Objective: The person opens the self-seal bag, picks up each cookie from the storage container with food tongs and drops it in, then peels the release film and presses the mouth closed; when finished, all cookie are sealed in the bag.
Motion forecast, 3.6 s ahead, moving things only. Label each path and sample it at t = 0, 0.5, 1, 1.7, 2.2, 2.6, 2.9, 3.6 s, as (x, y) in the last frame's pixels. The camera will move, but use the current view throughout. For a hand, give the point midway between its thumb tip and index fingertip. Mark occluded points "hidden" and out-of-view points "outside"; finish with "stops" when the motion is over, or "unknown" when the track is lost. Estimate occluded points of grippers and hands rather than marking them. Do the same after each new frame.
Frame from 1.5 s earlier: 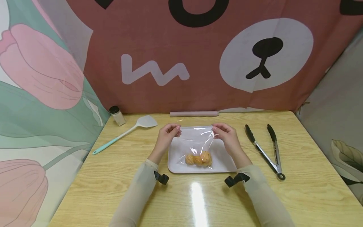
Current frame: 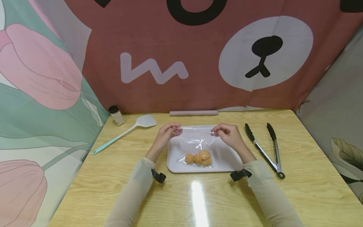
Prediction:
clear self-seal bag with cookies: (196, 148) (197, 148) (197, 149) (199, 145) (195, 140) (178, 155) (154, 171) (146, 159)
left hand: (180, 126) (184, 130) (183, 129) (181, 130) (176, 131) (156, 141) (130, 155) (133, 135)
right hand: (217, 131) (215, 132) (216, 131) (219, 127) (217, 127) (200, 141) (177, 160) (165, 139)

